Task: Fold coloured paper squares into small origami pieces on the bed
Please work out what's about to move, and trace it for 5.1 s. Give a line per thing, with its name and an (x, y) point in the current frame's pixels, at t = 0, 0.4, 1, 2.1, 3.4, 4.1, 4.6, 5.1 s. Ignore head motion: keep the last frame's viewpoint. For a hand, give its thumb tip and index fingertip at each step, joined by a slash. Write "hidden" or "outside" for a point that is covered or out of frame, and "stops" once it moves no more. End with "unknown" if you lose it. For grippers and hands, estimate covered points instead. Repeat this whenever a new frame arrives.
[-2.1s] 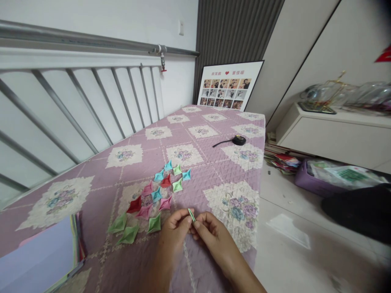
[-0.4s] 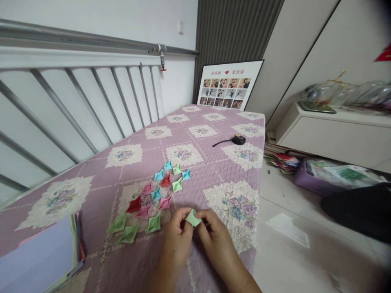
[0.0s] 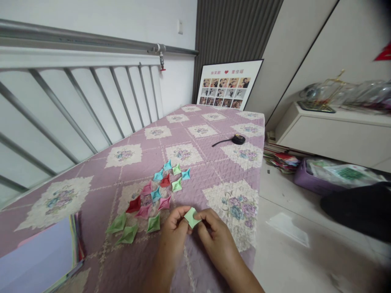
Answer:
left hand: (190, 217)/(191, 209) (193, 218)/(189, 205) (197, 221)/(197, 225) (195, 224)/(194, 230) (188, 212)/(187, 218) (194, 219)/(194, 220) (193, 217)/(193, 222) (192, 218)/(189, 222)
right hand: (201, 222)/(194, 222) (200, 221)/(192, 222) (198, 213)/(198, 224) (201, 210)/(204, 222) (191, 232)/(188, 225) (198, 218)/(198, 225) (199, 216)/(201, 225) (197, 214)/(203, 222)

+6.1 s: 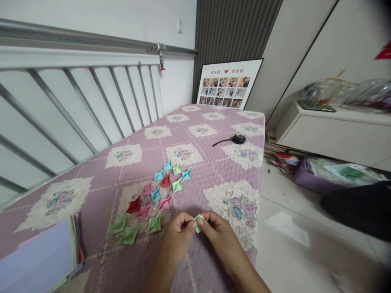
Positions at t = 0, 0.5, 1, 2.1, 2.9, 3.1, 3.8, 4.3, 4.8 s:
left hand: (195, 221)/(195, 227) (193, 219)/(192, 227) (192, 218)/(191, 224) (196, 221)/(189, 224) (194, 218)/(194, 212) (194, 219)/(194, 217) (193, 220)/(193, 222) (194, 219)/(192, 225) (194, 220)/(192, 226)

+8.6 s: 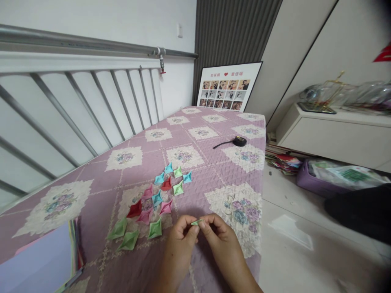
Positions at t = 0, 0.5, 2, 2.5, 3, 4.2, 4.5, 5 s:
light green origami piece: (196, 222) (197, 222) outside (153, 291) (152, 292) (151, 287) (148, 283) (158, 277)
left hand: (198, 225)/(199, 227) (196, 224)/(197, 221) outside outside/(156, 288) outside outside/(148, 283) outside/(148, 277) (144, 292)/(151, 276)
right hand: (199, 220)/(199, 225) (204, 222)/(204, 225) outside (160, 284)/outside (160, 284)/outside (158, 287)/outside (156, 276)/(153, 282) (175, 275)/(168, 265)

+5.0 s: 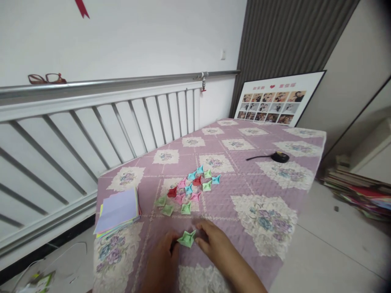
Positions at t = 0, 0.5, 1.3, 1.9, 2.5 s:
light green origami piece: (187, 238) (188, 241) (176, 217) (189, 232) (197, 230)
left hand: (177, 244)/(182, 238) (180, 245)/(183, 244) (169, 225)/(172, 222) (182, 236)/(185, 237) (185, 239)/(187, 238)
right hand: (200, 240)/(195, 231) (198, 238)/(191, 238) (203, 232)/(201, 236) (199, 229)/(194, 219) (203, 226)/(202, 228)

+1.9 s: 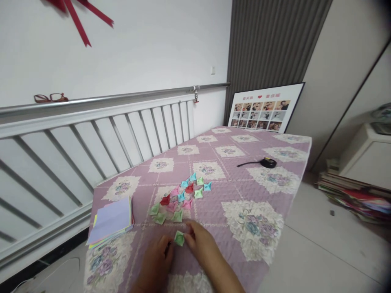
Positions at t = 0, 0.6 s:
light green origami piece: (179, 238) (187, 237)
right hand: (188, 235)/(184, 226) (192, 232)/(191, 234)

